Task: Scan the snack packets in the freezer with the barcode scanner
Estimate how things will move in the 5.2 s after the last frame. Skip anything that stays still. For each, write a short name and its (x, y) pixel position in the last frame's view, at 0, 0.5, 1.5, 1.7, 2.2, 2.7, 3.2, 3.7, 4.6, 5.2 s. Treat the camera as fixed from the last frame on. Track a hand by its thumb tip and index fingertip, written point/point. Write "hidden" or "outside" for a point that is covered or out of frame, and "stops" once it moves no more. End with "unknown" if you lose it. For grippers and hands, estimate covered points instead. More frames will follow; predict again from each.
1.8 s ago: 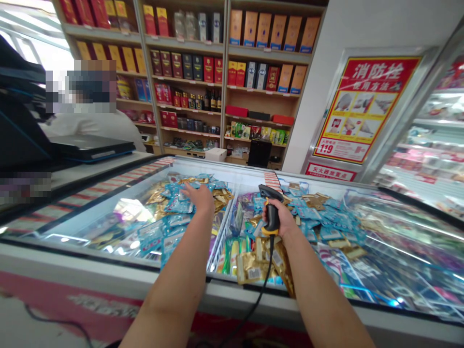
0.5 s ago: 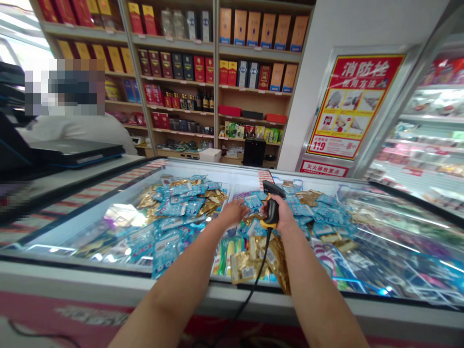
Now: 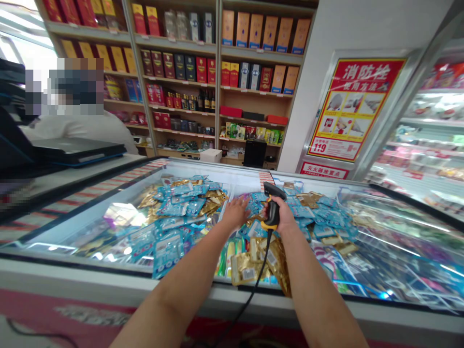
black and yellow barcode scanner: (273, 205) (270, 206) (264, 212) (264, 212) (262, 215) (262, 216) (261, 216) (264, 215) (262, 212) (264, 210)
blue snack packet: (250, 201) (242, 203) (232, 190) (230, 189) (227, 188) (226, 188) (227, 189) (217, 187) (224, 188) (225, 190)
left hand: (250, 211)/(250, 200) (237, 199)/(237, 198) (229, 191)/(226, 191) (227, 191)/(224, 189) (222, 188)/(221, 185) (219, 187)/(220, 185) (219, 188)/(220, 185) (211, 186)/(211, 183) (223, 185)/(214, 184) (225, 194)/(217, 187)
right hand: (271, 197)/(269, 200) (267, 199)/(266, 203) (258, 204)/(258, 208) (258, 204)/(258, 208) (255, 207)/(256, 213) (255, 207)/(255, 212) (254, 209)/(254, 215) (257, 207)/(257, 213) (255, 204)/(254, 210) (259, 201)/(258, 207)

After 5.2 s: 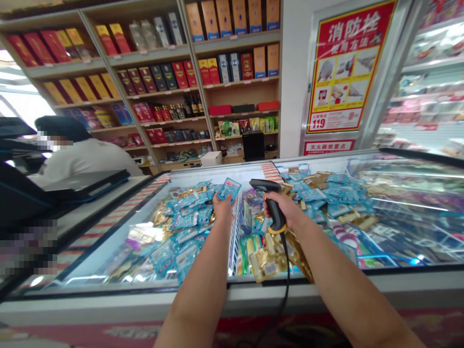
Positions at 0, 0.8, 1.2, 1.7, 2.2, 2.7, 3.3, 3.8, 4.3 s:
black and yellow barcode scanner: (272, 203) (272, 204) (278, 200) (279, 199) (280, 197) (281, 196) (272, 206) stops
blue snack packet: (229, 190) (218, 187) (205, 195) (205, 195) hidden hidden hidden hidden hidden
small gold snack packet: hidden hidden hidden hidden (264, 211) (259, 213) (241, 189) (237, 191) (234, 192)
left hand: (230, 195)/(221, 190) (218, 190)/(209, 186) (188, 201)/(174, 198) (191, 201)/(172, 202) (259, 208)/(258, 211) (259, 213)/(260, 216) (229, 197)/(231, 191) unknown
right hand: (264, 195)/(265, 201) (264, 195)/(264, 199) (271, 191)/(271, 194) (272, 190)/(272, 194) unknown

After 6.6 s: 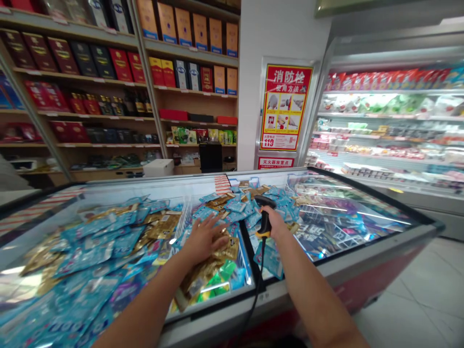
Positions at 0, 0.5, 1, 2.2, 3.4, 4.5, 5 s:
black and yellow barcode scanner: (265, 216) (267, 214) (276, 207) (252, 224) (248, 229) stops
bunch of gold snack packets: (210, 259) (187, 289) stops
left hand: (227, 239)/(229, 225) (259, 232)/(257, 208) (236, 231)/(253, 225) (238, 206)/(235, 207) (163, 227)/(170, 219) (162, 219)/(165, 218) (147, 226)/(153, 225)
right hand: (261, 209)/(262, 213) (265, 204)/(262, 209) (275, 200)/(272, 202) (247, 214)/(244, 217) (241, 220)/(238, 227) (241, 221)/(239, 227) (243, 219)/(241, 224)

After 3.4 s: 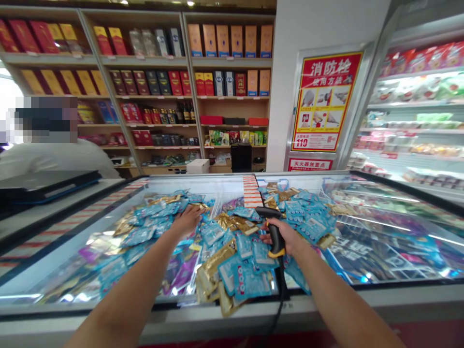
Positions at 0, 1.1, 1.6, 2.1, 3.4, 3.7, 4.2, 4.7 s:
black and yellow barcode scanner: (274, 230) (274, 231) (275, 229) (275, 230) (260, 216) (257, 222) (254, 228) (252, 231)
blue snack packet: (212, 233) (212, 233) (212, 233) (212, 233) (212, 233) (212, 233) (209, 208) (213, 210)
left hand: (199, 215)/(205, 209) (199, 208)/(201, 208) (188, 212)/(192, 212) (182, 236)/(180, 222) (192, 225)/(193, 225) (217, 235)/(208, 226) (213, 211)/(206, 211) (215, 214)/(211, 218)
right hand: (267, 220)/(264, 226) (267, 220)/(264, 226) (269, 218)/(267, 223) (269, 221)/(267, 224) (253, 208)/(251, 211) (250, 214)/(248, 216) (248, 218)/(245, 222) (245, 221)/(244, 227)

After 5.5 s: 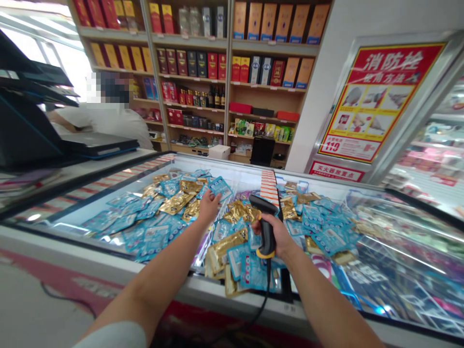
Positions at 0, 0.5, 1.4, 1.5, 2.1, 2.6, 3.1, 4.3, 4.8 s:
blue snack packet: (220, 189) (204, 185) hidden hidden hidden hidden hidden hidden hidden
long gold snack packet: hidden hidden (237, 211) (237, 210) (230, 194) (233, 196) (233, 196) hidden (170, 190)
left hand: (223, 192)/(218, 193) (197, 192)/(187, 178) (230, 200)/(227, 195) (236, 206)/(231, 199) (223, 195)/(218, 196) (226, 196)/(220, 197) (227, 195)/(220, 197) unknown

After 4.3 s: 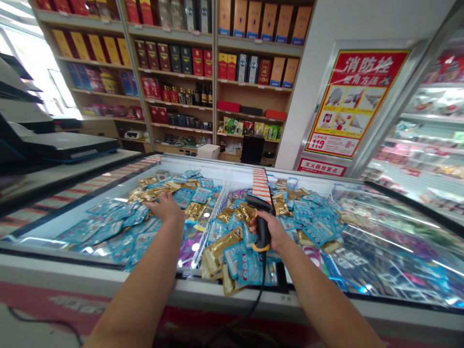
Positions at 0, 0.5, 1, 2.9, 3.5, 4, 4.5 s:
black and yellow barcode scanner: (262, 222) (261, 225) (263, 226) (266, 215) (244, 219) stops
right hand: (256, 212)/(255, 216) (255, 214)/(254, 218) (255, 215)/(254, 218) (265, 205)/(262, 206) (245, 208)/(239, 215) unknown

